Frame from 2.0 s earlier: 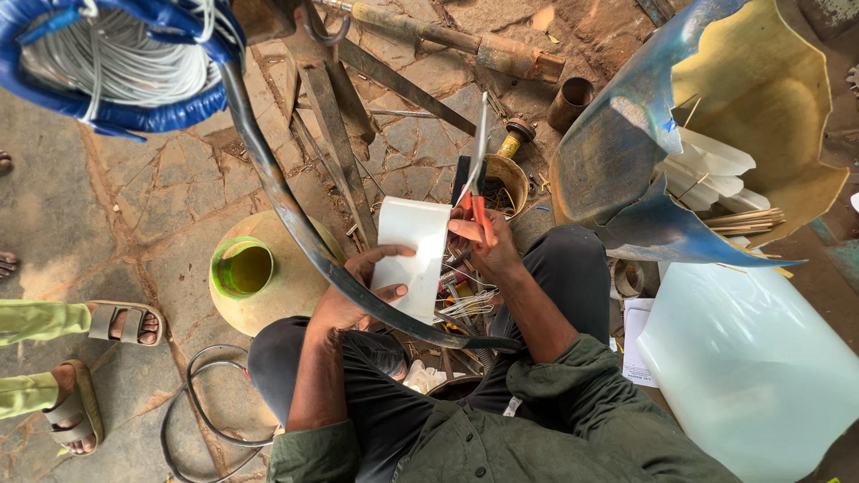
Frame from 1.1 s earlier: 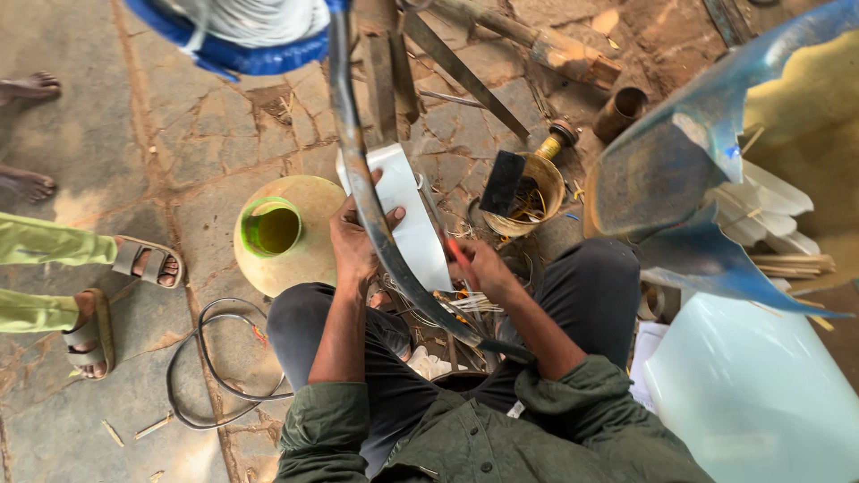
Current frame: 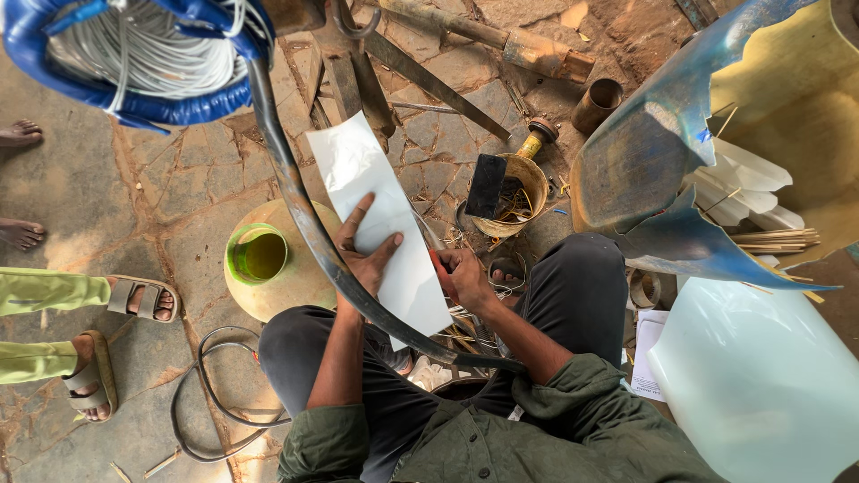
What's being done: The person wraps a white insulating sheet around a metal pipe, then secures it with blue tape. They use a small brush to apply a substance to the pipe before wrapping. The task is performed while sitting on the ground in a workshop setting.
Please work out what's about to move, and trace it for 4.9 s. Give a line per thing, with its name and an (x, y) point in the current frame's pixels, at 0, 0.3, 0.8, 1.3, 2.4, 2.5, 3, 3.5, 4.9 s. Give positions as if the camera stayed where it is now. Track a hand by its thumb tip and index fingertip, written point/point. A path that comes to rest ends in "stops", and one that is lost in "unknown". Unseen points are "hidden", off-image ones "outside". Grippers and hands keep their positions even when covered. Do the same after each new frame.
white insulating sheet strip: (381, 231) (383, 227) (385, 242) (389, 243) (399, 267) (398, 270) (412, 283) (423, 291) (86, 117)
red-handled scissors: (435, 255) (435, 262) (432, 260) (434, 253) (433, 245) (432, 248) (438, 251) (444, 248) (417, 308)
left hand: (403, 237)/(373, 197) (387, 230)/(370, 204) (387, 225)/(360, 187) (394, 232)/(371, 194) (393, 221)/(376, 193) (387, 218)/(372, 186) (403, 230)/(376, 188) (418, 238)/(392, 196) (71, 135)/outside
right hand: (438, 256)/(427, 276) (435, 268)/(426, 270) (437, 255)/(422, 269) (429, 263)/(423, 271) (429, 260)/(424, 263) (434, 259)/(427, 267) (439, 253)/(427, 259) (443, 254)/(427, 250) (418, 284)/(424, 285)

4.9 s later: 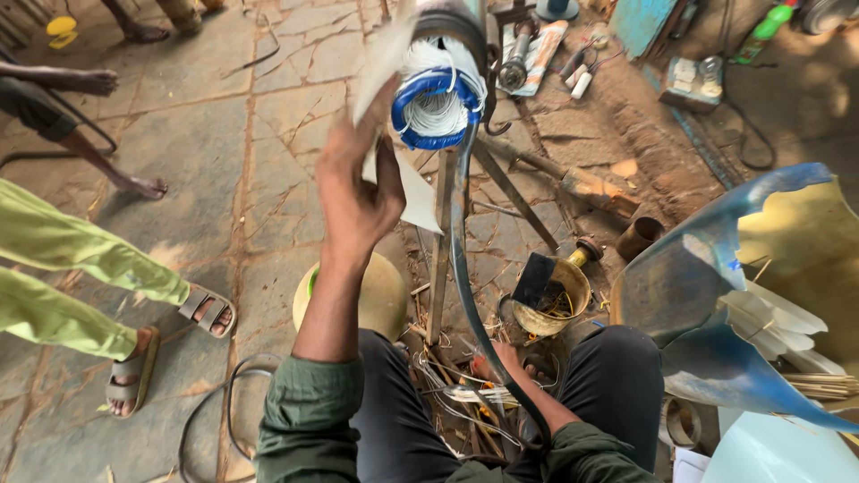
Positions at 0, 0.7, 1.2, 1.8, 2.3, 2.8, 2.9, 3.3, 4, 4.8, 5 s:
white insulating sheet strip: (392, 148) (440, 323) (503, 290) (585, 322) (446, 55) (445, 87) (455, 90) (457, 82) (445, 94) (438, 102) (488, 230)
left hand: (373, 155)/(387, 97) (426, 283)/(402, 249) (461, 312)/(470, 296) (432, 313)/(453, 301) (386, 74)/(400, 23) (394, 129)/(402, 60) (397, 137)/(414, 60) (396, 133)/(427, 50) (399, 124)/(421, 47) (394, 129)/(420, 48) (381, 118)/(411, 35)
right hand: (476, 351)/(480, 355) (462, 325)/(463, 321) (563, 275)/(564, 269) (537, 312)/(513, 292) (534, 72)/(466, 45) (529, 154)/(483, 80) (527, 145)/(486, 75) (515, 143)/(484, 57) (492, 143)/(474, 49) (475, 131)/(458, 43) (469, 122)/(459, 45)

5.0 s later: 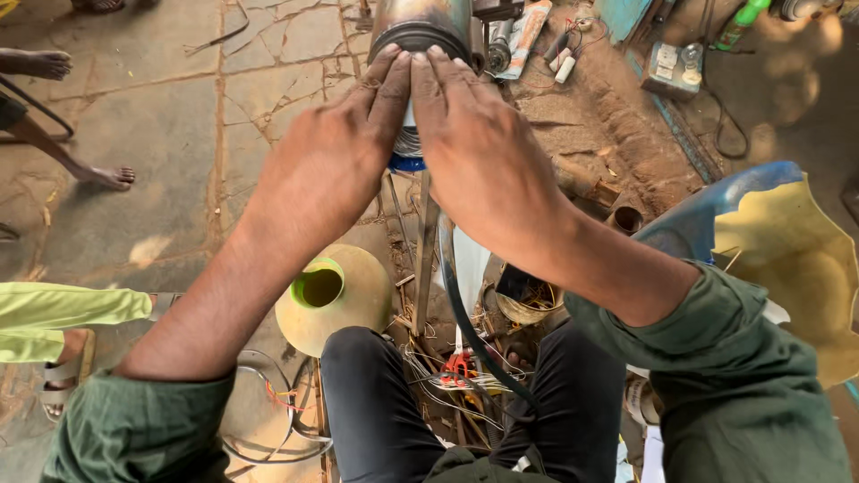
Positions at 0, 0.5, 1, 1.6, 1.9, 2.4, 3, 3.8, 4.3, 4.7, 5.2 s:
white insulating sheet strip: (468, 262) (457, 273) (436, 131) (461, 107) (623, 161) (524, 264) (463, 128) (452, 114) (455, 212) (448, 230) (466, 112)
metal motor pipe with wire windings: (421, 20) (425, 45) (425, 34) (438, 13) (430, 18) (422, 0) (432, 3) outside (430, 14) (427, 34) (448, 19)
left hand: (356, 147)/(387, 65) (386, 167)/(425, 71) (402, 194)/(379, 171) (460, 156)/(473, 168) (469, 157)/(494, 137) (395, 177)/(381, 137) (404, 163)/(441, 79) (415, 138)/(436, 64) (415, 141)/(430, 56) (430, 159)/(411, 173) (491, 152)/(507, 137)
right hand: (446, 152)/(436, 77) (468, 176)/(458, 78) (462, 174)/(482, 98) (492, 136)/(492, 70) (456, 137)/(443, 121) (518, 170)/(468, 89) (495, 185)/(472, 88) (475, 173)/(475, 73) (492, 171)/(476, 80) (451, 141)/(472, 63) (493, 140)/(440, 65)

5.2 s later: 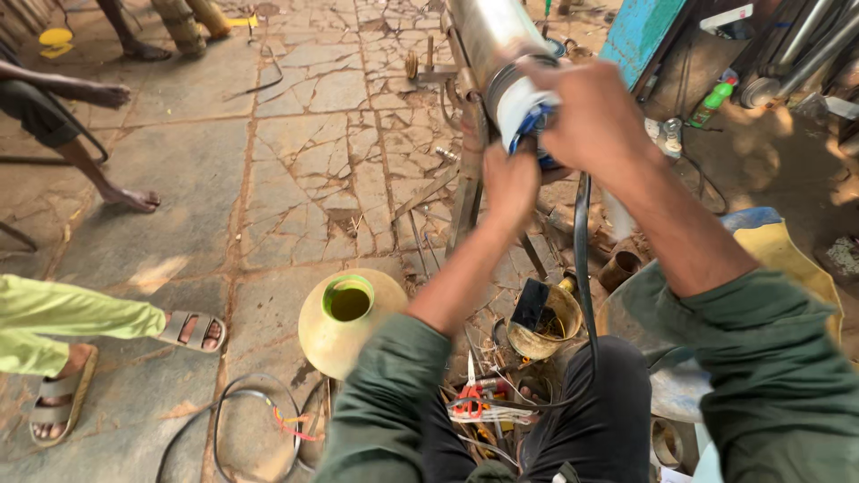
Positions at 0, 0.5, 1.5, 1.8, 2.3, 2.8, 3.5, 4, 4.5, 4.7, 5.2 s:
white insulating sheet strip: (521, 107) (511, 95) (537, 118) (528, 147) (506, 113) (527, 100) (522, 136) (600, 53) hidden hidden hidden
metal motor pipe with wire windings: (497, 38) outside outside (530, 19) (513, 19) (500, 13) (509, 18) (604, 6) hidden hidden hidden
left hand: (534, 145)/(548, 134) (464, 122)/(463, 96) (517, 124)/(535, 76) (490, 152)/(535, 94) (482, 152)/(468, 146) (509, 146)/(516, 163) (492, 162)/(518, 94) (570, 95)/(571, 58) (426, 214)/(384, 180) (351, 351)/(312, 344) (355, 416)/(345, 405)
right hand: (546, 128)/(510, 63) (567, 135)/(536, 84) (554, 159)/(553, 82) (547, 182)/(548, 96) (522, 147)/(546, 98) (533, 114)/(546, 77) (558, 155)/(537, 101) (666, 230)/(683, 209) (494, 321)/(500, 315) (469, 370)/(476, 378) (475, 385)/(485, 386)

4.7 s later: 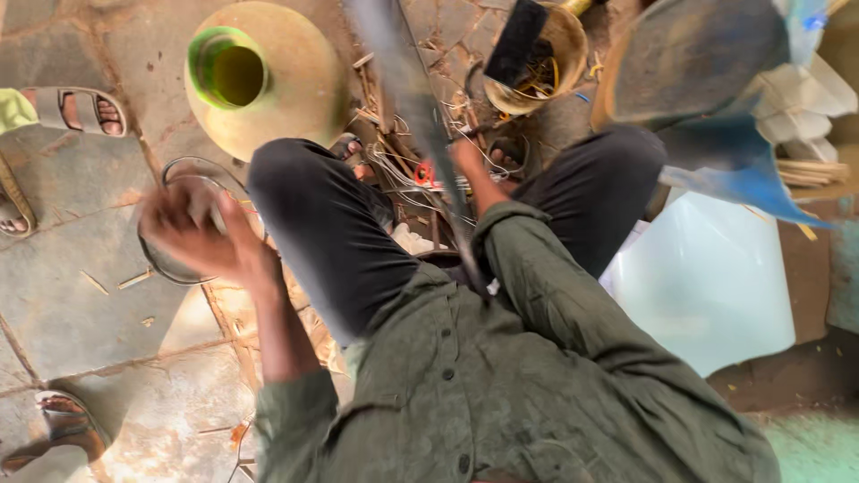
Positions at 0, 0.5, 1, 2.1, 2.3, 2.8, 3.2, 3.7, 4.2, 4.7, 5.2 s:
long flat wooden stick: hidden hidden hidden (208, 138) (189, 179) (216, 235) (203, 249) (205, 246) (174, 315) (156, 323) (123, 328)
thick wooden stick with green tape: hidden hidden hidden hidden hidden hidden hidden hidden (462, 158) (456, 39) (561, 56)
red-headed metal hammer: hidden (461, 134) (463, 146) (447, 98) (428, 82) (426, 89) stops
bunch of white wire scraps: (409, 181) (409, 181) (409, 181) (409, 181) (409, 181) (423, 175) (416, 167) (417, 181) (426, 178) (460, 164) (460, 164)
left hand: (228, 198)/(166, 196) (311, 212)/(298, 200) (408, 127)/(398, 129) (166, 169)/(162, 150) (152, 227)/(142, 210) (146, 320)/(146, 309) (168, 275)/(158, 275) (180, 263)/(170, 257) (142, 312)/(136, 318) (148, 308)/(136, 309) (93, 316)/(84, 310)
right hand: (439, 145)/(449, 151) (450, 154)/(462, 154) (455, 157)/(473, 147) (446, 86)/(451, 68) (444, 111)/(445, 108) (439, 176)/(452, 179) (437, 170)/(443, 168) (426, 183)/(438, 169) (456, 171)/(468, 164) (437, 49)/(448, 49) (516, 37)/(520, 21)

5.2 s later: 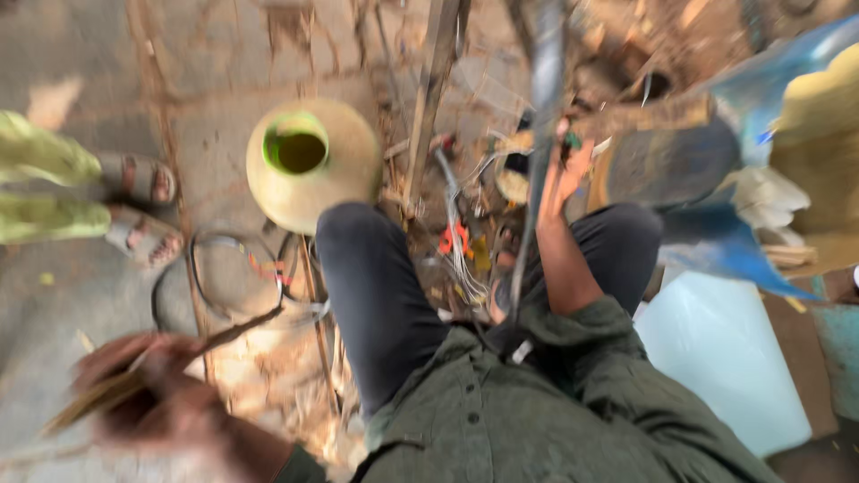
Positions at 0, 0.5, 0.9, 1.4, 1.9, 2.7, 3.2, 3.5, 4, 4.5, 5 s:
long flat wooden stick: (168, 365) (196, 328) (340, 141) (404, 144) (382, 108) outside hidden hidden hidden hidden hidden
thick wooden stick with green tape: (570, 141) (532, 150) (606, 186) (634, 167) (774, 131) outside hidden hidden hidden hidden hidden
left hand: (145, 348)/(130, 344) (209, 287)/(207, 283) (456, 172)/(489, 123) (491, 155)/(497, 131) (439, 75)/(445, 50) unknown
right hand: (533, 125)/(535, 113) (504, 146)/(517, 141) (566, 185)/(582, 170) (619, 161)/(640, 152) (807, 122)/(772, 123) outside unknown

